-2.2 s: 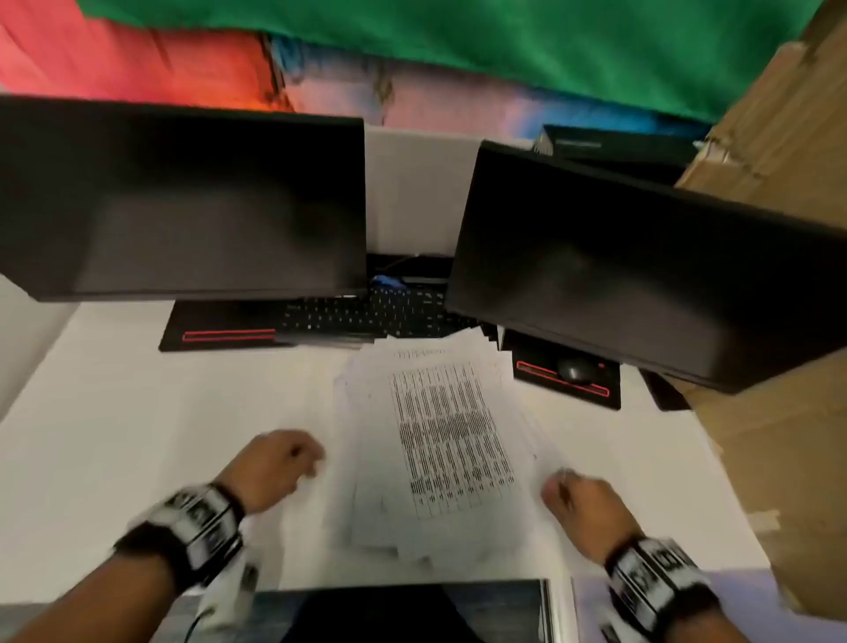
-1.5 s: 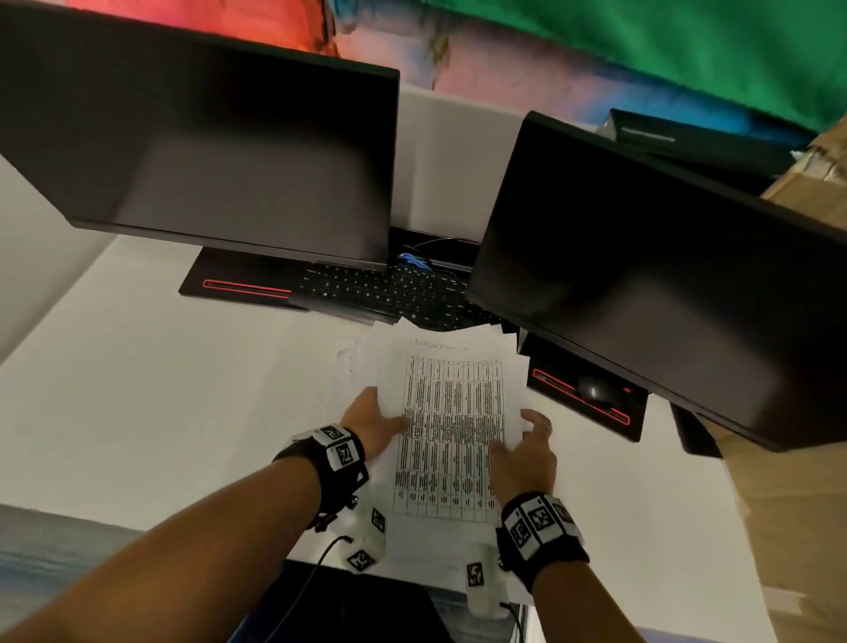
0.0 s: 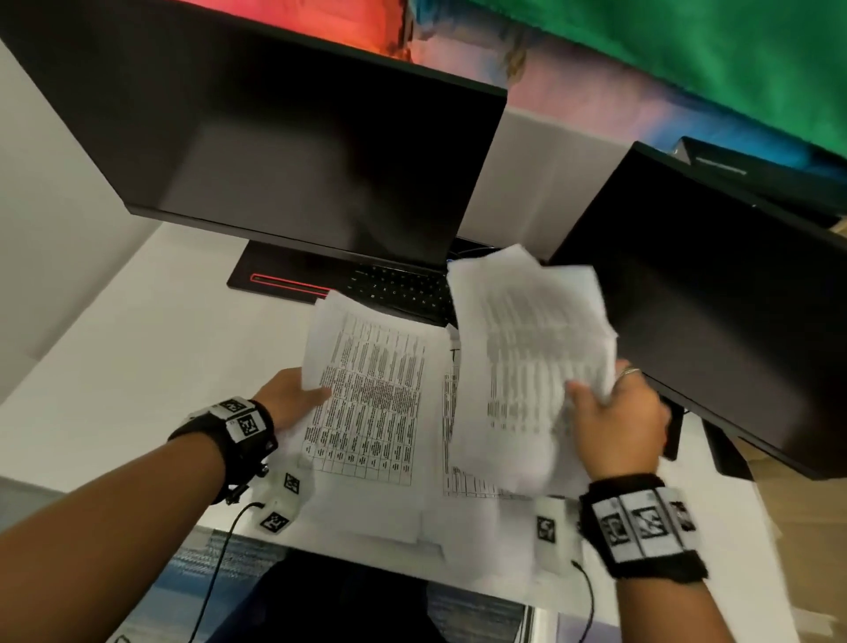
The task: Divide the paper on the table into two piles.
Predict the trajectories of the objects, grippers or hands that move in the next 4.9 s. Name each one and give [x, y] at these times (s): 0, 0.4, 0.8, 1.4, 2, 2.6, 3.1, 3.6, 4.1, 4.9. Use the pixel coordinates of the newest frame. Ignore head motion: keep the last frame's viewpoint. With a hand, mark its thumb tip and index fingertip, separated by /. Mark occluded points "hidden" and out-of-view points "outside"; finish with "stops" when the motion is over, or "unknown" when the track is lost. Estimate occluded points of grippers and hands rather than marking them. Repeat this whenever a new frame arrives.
stack of printed paper: [373, 411] [404, 411] [366, 392] [358, 390] [352, 399] [393, 405] [352, 384] [353, 390] [360, 393] [388, 409]
loose pile of printed paper: [529, 371] [505, 408] [505, 408] [488, 426] [485, 410] [520, 394] [520, 394] [488, 450] [502, 424] [469, 441]
left hand: [332, 387]/[326, 384] [355, 358]/[350, 373] [316, 379]/[323, 369] [304, 378]/[311, 366] [296, 384]/[303, 374] [333, 345]/[343, 369] [292, 369]/[301, 348] [294, 380]/[303, 359] [299, 384]/[307, 368] [349, 394]/[338, 377]
right hand: [574, 384]/[587, 375] [452, 408]/[481, 386] [480, 450]/[551, 428] [474, 446]/[527, 432] [523, 418]/[536, 413] [451, 389]/[484, 378] [481, 442]/[559, 435] [529, 441]/[564, 418] [570, 390]/[573, 385] [450, 390]/[472, 377]

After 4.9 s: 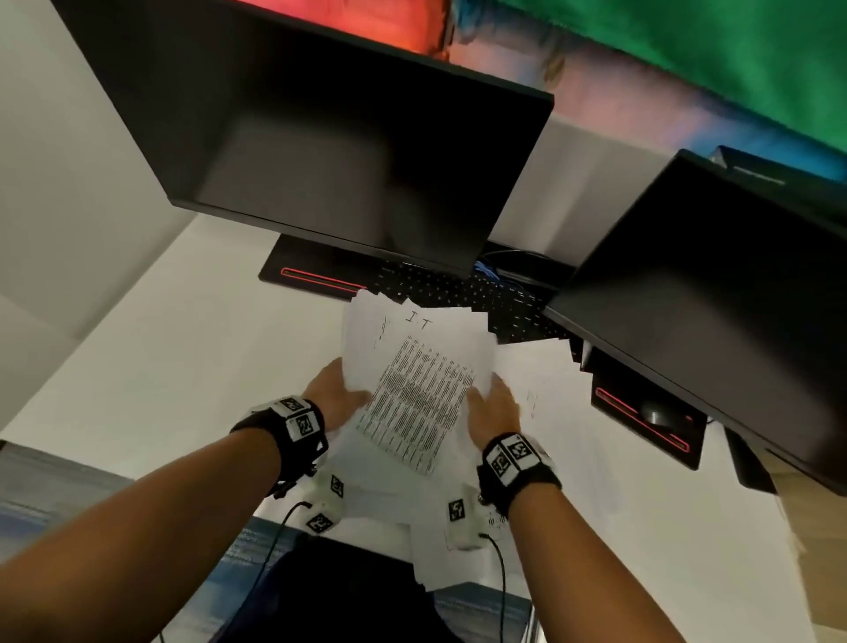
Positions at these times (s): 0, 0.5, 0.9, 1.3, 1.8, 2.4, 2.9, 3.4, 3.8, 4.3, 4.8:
stack of printed paper: [413, 404] [365, 373] [384, 399] [373, 411] [415, 374] [409, 348] [386, 341] [364, 406] [365, 403] [342, 399] [368, 400]
loose pile of printed paper: [545, 411] [545, 411] [545, 392] [504, 350] [518, 428] [518, 428] [518, 428] [490, 436] [490, 428] [474, 350] [497, 425]
left hand: [377, 388]/[365, 371] [314, 373]/[313, 350] [331, 392]/[334, 371] [363, 391]/[373, 371] [360, 372]/[360, 343] [361, 356]/[344, 330] [334, 307]/[328, 312] [318, 365]/[313, 374] [316, 364]/[316, 373] [323, 366]/[319, 370] [322, 386]/[319, 373]
right hand: [475, 388]/[496, 377] [493, 439]/[570, 436] [576, 376]/[595, 377] [552, 340]/[576, 331] [461, 394]/[509, 380] [441, 355]/[481, 329] [511, 457]/[589, 437] [506, 442]/[560, 430] [517, 427]/[540, 427] [515, 342]/[527, 320] [478, 416]/[526, 409]

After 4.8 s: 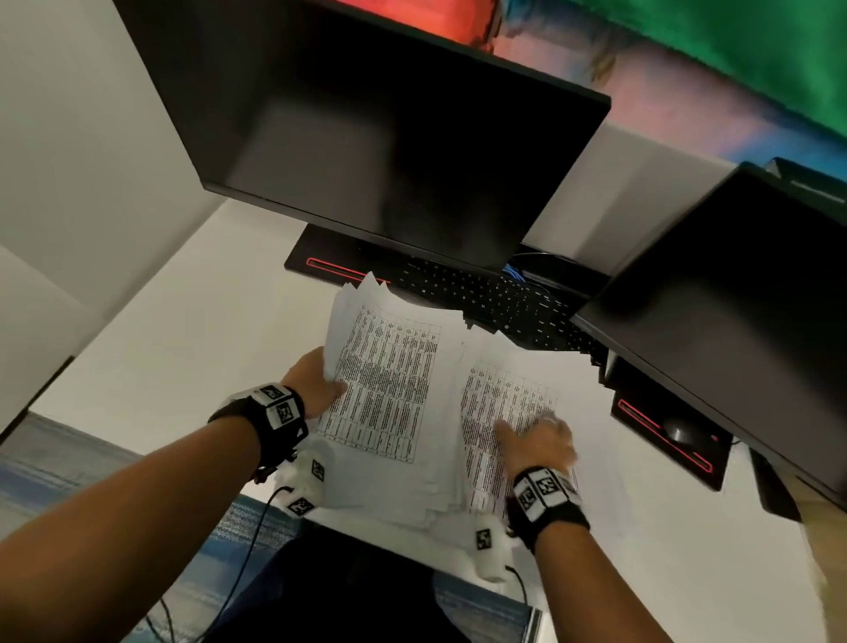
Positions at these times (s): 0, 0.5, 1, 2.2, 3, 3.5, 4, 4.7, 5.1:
stack of printed paper: [388, 398] [387, 397] [385, 398] [366, 379] [403, 311] [396, 304] [370, 400] [345, 390] [384, 416]
loose pile of printed paper: [516, 431] [511, 437] [514, 442] [452, 373] [481, 447] [481, 447] [507, 455] [476, 369] [537, 434]
left hand: [343, 381]/[341, 367] [343, 384]/[343, 368] [343, 384]/[344, 369] [351, 338]/[346, 361] [353, 318]/[330, 274] [338, 293]/[327, 313] [333, 374]/[313, 392] [329, 354]/[325, 369] [344, 363]/[320, 368]
right hand: [497, 421]/[546, 417] [515, 438]/[533, 450] [525, 440]/[573, 441] [502, 360]/[525, 351] [445, 324]/[473, 287] [498, 416]/[573, 422] [525, 447]/[580, 437] [529, 349]/[548, 331] [456, 407]/[459, 394]

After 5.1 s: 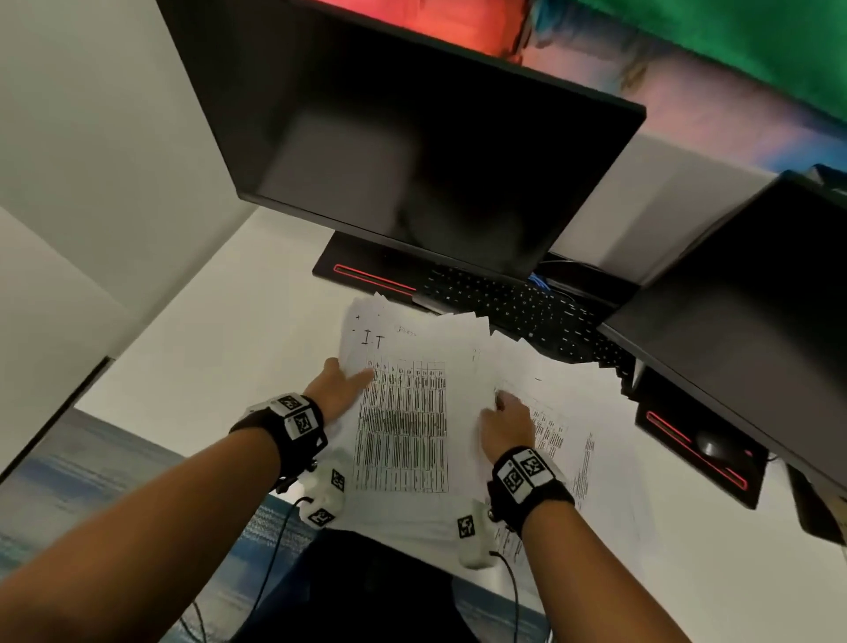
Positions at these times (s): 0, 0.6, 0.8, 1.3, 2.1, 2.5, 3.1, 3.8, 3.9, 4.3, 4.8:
stack of printed paper: [408, 422] [407, 420] [403, 417] [403, 419] [390, 415] [415, 412] [410, 412] [400, 413] [392, 412] [424, 394] [451, 330]
loose pile of printed paper: [562, 444] [541, 450] [547, 454] [542, 448] [542, 342] [569, 442] [549, 447] [542, 358] [494, 376] [567, 455] [567, 455]
left hand: [369, 368]/[346, 372] [364, 393]/[353, 378] [360, 392]/[346, 375] [362, 393]/[349, 373] [371, 386]/[358, 378] [381, 377]/[367, 384] [368, 391]/[362, 390] [380, 386]/[370, 386] [368, 361]/[366, 382] [382, 378]/[372, 358] [387, 305]/[367, 293]
right hand: [480, 415]/[483, 401] [543, 464]/[586, 462] [575, 469]/[621, 470] [561, 456]/[621, 463] [594, 337]/[610, 313] [471, 401]/[492, 391] [558, 451]/[614, 470] [563, 371]/[583, 348] [513, 384]/[539, 372] [470, 407]/[510, 389] [496, 346]/[531, 305]

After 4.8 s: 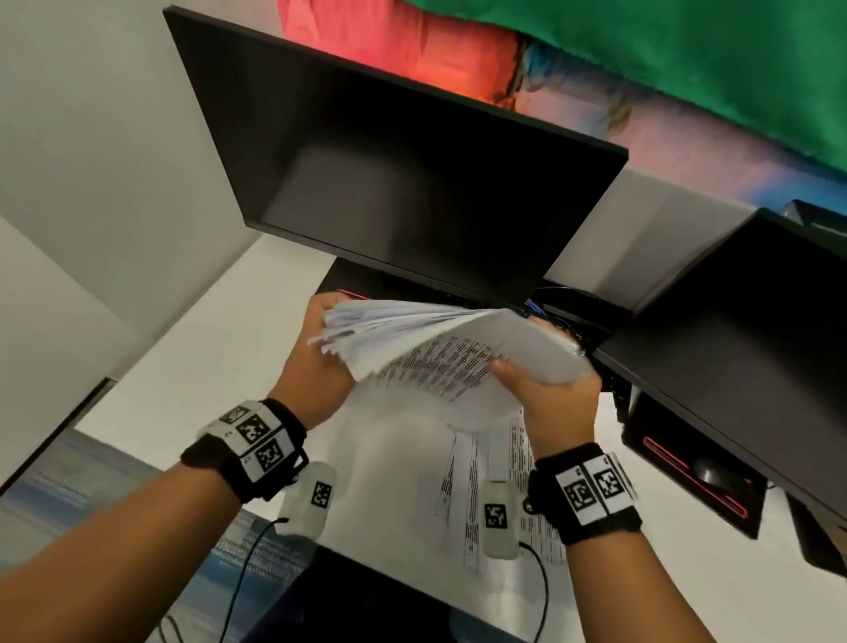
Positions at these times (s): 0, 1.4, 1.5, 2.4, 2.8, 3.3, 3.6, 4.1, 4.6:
stack of printed paper: [447, 355] [414, 425] [414, 430] [402, 429] [403, 428] [416, 417] [407, 428] stops
loose pile of printed paper: [516, 491] [516, 491] [516, 491] [534, 495] [582, 430] [474, 413] [534, 456] [524, 457] [535, 422]
left hand: [386, 331]/[367, 318] [374, 415]/[354, 409] [371, 419]/[353, 408] [360, 416]/[341, 401] [360, 417]/[342, 406] [342, 371]/[337, 400] [366, 404]/[339, 397] [361, 407]/[338, 398] [362, 413]/[344, 407]
right hand: [492, 371]/[525, 331] [473, 435]/[495, 435] [537, 459]/[584, 452] [543, 481]/[577, 477] [597, 422]/[614, 411] [493, 395]/[513, 386] [475, 425]/[511, 418] [523, 454]/[567, 472] [557, 428]/[573, 412]

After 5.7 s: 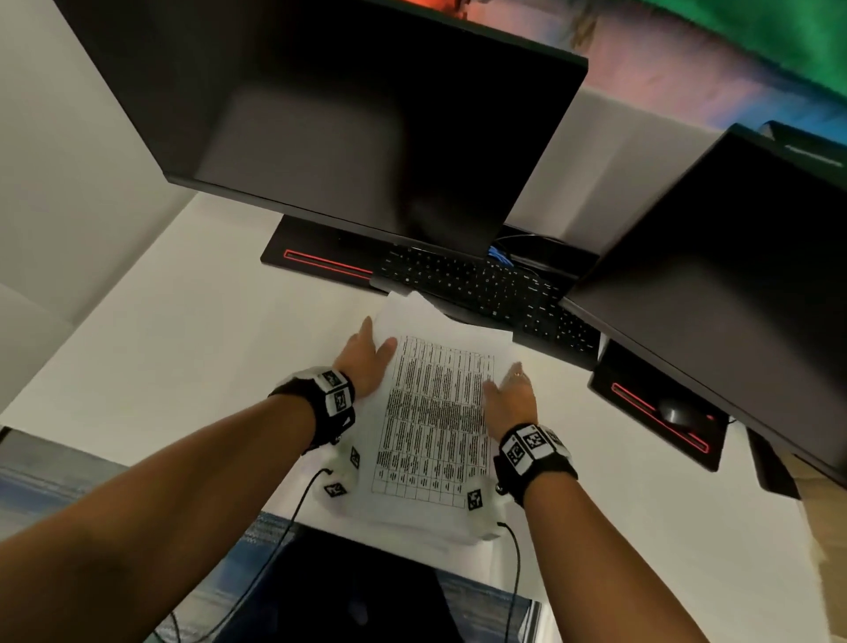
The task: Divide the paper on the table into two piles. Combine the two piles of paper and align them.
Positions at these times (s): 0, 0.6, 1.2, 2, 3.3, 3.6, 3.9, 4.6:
stack of printed paper: [431, 418] [432, 420] [439, 414] [512, 374] [512, 389] stops
left hand: [391, 337]/[361, 321] [385, 376]/[356, 371] [399, 323]/[364, 302] [428, 333]/[408, 298] [400, 297]/[421, 310] [431, 289]/[441, 293] [444, 353]/[403, 279] [437, 325]/[407, 297]
right hand: [493, 381]/[521, 366] [484, 435]/[506, 414] [492, 376]/[518, 362] [560, 395]/[605, 338] [558, 398]/[612, 359] [544, 400]/[601, 357] [549, 392]/[572, 372] [588, 373]/[628, 353]

